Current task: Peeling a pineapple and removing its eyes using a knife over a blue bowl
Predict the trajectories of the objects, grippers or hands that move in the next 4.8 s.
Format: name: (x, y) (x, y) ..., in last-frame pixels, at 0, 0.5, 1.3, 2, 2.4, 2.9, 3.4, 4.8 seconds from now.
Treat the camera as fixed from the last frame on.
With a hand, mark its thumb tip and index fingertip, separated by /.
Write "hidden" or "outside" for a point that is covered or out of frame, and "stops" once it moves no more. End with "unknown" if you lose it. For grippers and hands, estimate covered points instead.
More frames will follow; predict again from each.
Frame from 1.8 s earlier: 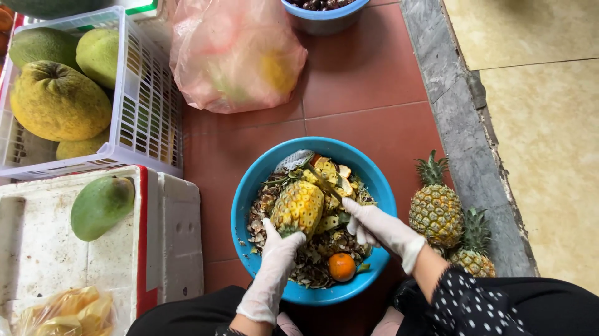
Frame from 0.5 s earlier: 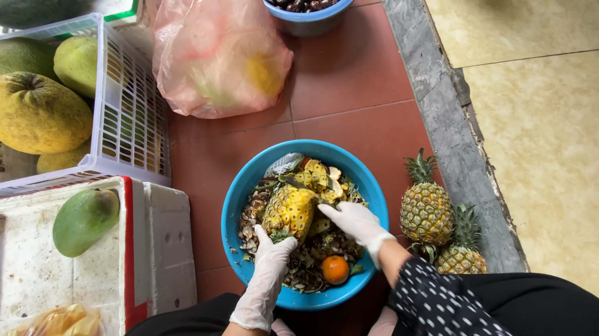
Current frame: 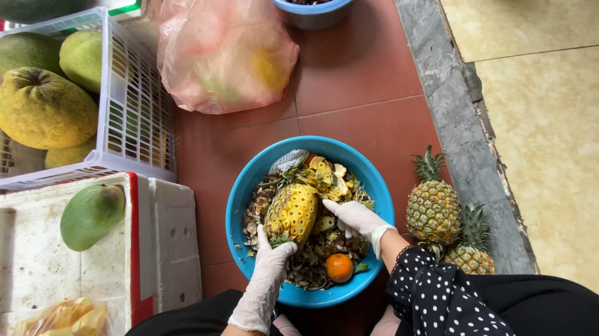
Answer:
partly peeled pineapple: (292, 215) (293, 203) (293, 202) (292, 207) (293, 201) (294, 201) (294, 208) (292, 210)
dark-bladed knife: (320, 196) (320, 224) (318, 221) (316, 198) (320, 227) (309, 201) (321, 194) (319, 243)
left hand: (294, 247)/(260, 225) (295, 227)/(261, 220) (295, 226)/(263, 220) (296, 228)/(264, 221) (290, 221)/(288, 224) (298, 223)/(277, 226) (293, 227)/(283, 230) (297, 235)/(255, 215)
right hand: (322, 200)/(342, 225) (335, 246)/(354, 247) (332, 241)/(353, 243) (323, 208)/(343, 221) (336, 248)/(357, 249) (320, 217)/(342, 224) (318, 195)/(339, 219) (336, 262)/(358, 258)

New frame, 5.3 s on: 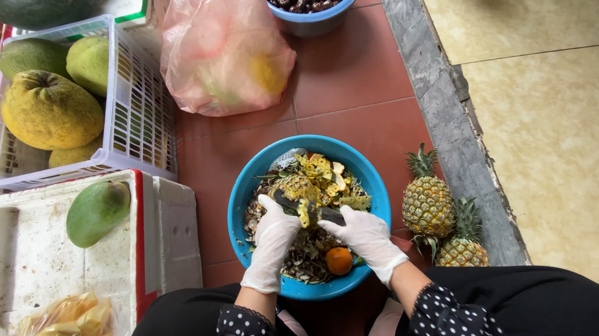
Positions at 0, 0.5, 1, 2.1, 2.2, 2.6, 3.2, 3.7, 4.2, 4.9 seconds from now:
partly peeled pineapple: (296, 196) (294, 199) (293, 205) (290, 197) (292, 196) (290, 198) (289, 199) (286, 204) (286, 203) (291, 202)
dark-bladed knife: (309, 209) (316, 210) (318, 199) (324, 212) (313, 223) (306, 197) (312, 190) (319, 193) (315, 233) (301, 188)
left hand: (296, 216)/(257, 196) (289, 226)/(258, 200) (292, 235)/(256, 204) (289, 225)/(252, 197) (290, 224)/(253, 197) (292, 223)/(256, 198) (290, 227)/(255, 201) (286, 235)/(255, 209) (292, 233)/(246, 212) (298, 228)/(260, 202)
right hand: (321, 222)/(345, 223) (324, 224)/(347, 231) (327, 211)/(350, 226) (337, 230)/(351, 247) (326, 243)/(344, 248) (312, 212)/(331, 221) (315, 198)/(331, 216) (326, 202)/(336, 235) (331, 252)/(348, 250) (307, 197)/(328, 212)

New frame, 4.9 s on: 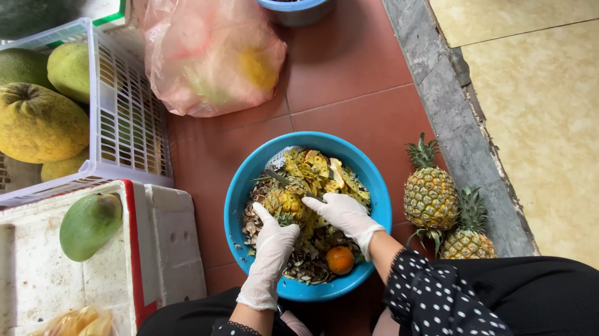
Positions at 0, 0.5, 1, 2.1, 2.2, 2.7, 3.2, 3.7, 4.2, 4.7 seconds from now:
dark-bladed knife: (295, 189) (297, 192) (304, 190) (301, 210) (310, 213) (303, 195) (311, 198) (322, 197) (317, 228) (299, 202)
left hand: (293, 231)/(254, 205) (291, 235)/(248, 207) (287, 244)/(248, 211) (289, 228)/(249, 209) (287, 228)/(245, 208) (282, 235)/(245, 210) (281, 240)/(244, 212) (290, 236)/(250, 230) (286, 237)/(245, 205) (289, 230)/(251, 205)
right hand: (302, 198)/(325, 211) (306, 203)/(327, 214) (307, 194)/(328, 212) (309, 223)/(333, 228) (322, 230)/(347, 233) (310, 206)/(334, 219) (315, 202)/(339, 220) (327, 196)/(333, 236) (330, 247)/(352, 262) (304, 211)/(326, 219)

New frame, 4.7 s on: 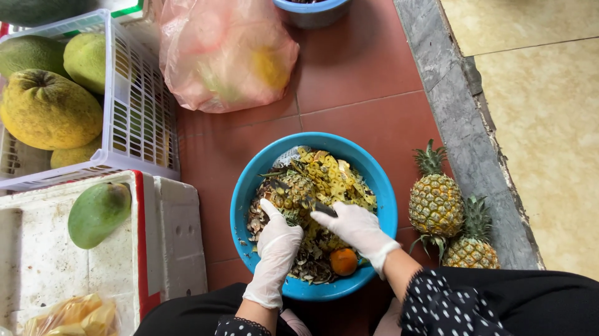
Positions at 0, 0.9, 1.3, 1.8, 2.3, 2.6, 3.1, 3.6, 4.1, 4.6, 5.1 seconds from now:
partly peeled pineapple: (293, 196) (290, 204) (287, 211) (289, 201) (294, 200) (291, 200) (289, 204) (288, 206) (286, 207) (287, 203) (290, 204)
dark-bladed knife: (307, 202) (321, 207) (311, 189) (320, 217) (310, 200) (311, 214) (308, 195) (311, 197) (306, 184) (316, 220) (308, 201)
left hand: (296, 229)/(259, 202) (290, 244)/(256, 207) (283, 252)/(251, 212) (298, 233)/(258, 207) (300, 235)/(262, 208) (295, 233)/(259, 207) (291, 239)/(255, 209) (289, 241)/(254, 210) (286, 245)/(252, 211) (292, 229)/(254, 214) (296, 233)/(258, 215)
right hand: (312, 210)/(333, 219) (324, 212)/(347, 230) (311, 191)/(330, 218) (335, 232)/(352, 248) (315, 205)/(334, 219) (321, 228)/(344, 237) (313, 205)/(335, 221) (316, 208)/(342, 223) (310, 190)/(332, 213) (330, 240)/(349, 245) (313, 213)/(336, 220)

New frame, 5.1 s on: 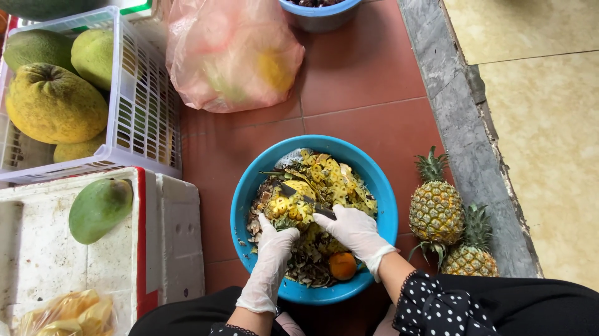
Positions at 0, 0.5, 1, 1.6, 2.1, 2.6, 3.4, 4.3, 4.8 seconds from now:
partly peeled pineapple: (290, 204) (288, 207) (285, 209) (274, 214) (277, 210) (310, 213) (309, 210) stops
dark-bladed knife: (308, 202) (318, 196) (311, 195) (354, 187) (342, 229) (337, 234) (333, 235) (339, 201) (319, 219)
left hand: (295, 234)/(258, 215) (293, 237)/(257, 216) (286, 241)/(253, 216) (271, 244)/(236, 218) (282, 239)/(244, 207) (312, 239)/(272, 211) (309, 242)/(274, 211) (305, 244)/(271, 211) (304, 238)/(271, 211)
right hand: (313, 214)/(336, 222) (317, 206)/(333, 217) (316, 200)/(327, 222) (360, 199)/(363, 232) (349, 238)/(362, 268) (357, 265)/(374, 272) (347, 259)/(368, 268) (345, 208)/(356, 239) (326, 237)/(350, 243)

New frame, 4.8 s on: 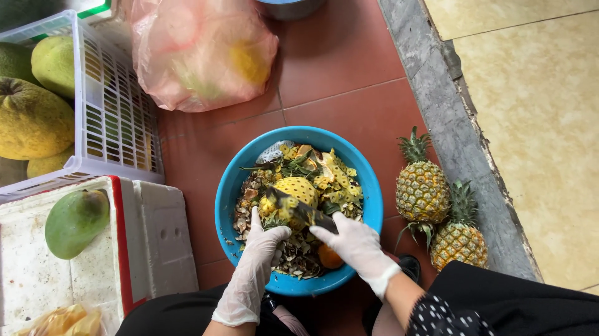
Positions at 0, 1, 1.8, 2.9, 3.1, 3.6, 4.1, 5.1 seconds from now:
dark-bladed knife: (303, 211) (310, 229) (317, 193) (337, 214) (320, 226) (308, 206) (322, 213) (311, 191)
left hand: (287, 231)/(254, 207) (277, 227)/(255, 213) (278, 231)/(264, 215) (279, 243)/(253, 189) (286, 242)/(252, 198) (285, 237)/(257, 197) (280, 240)/(256, 197) (278, 254)/(255, 207)
right hand: (311, 228)/(336, 231) (323, 251)/(345, 252) (321, 198)/(340, 226) (347, 215)/(355, 248) (336, 248)/(355, 255) (316, 221)/(339, 227) (325, 226)/(348, 237) (313, 192)/(336, 223)

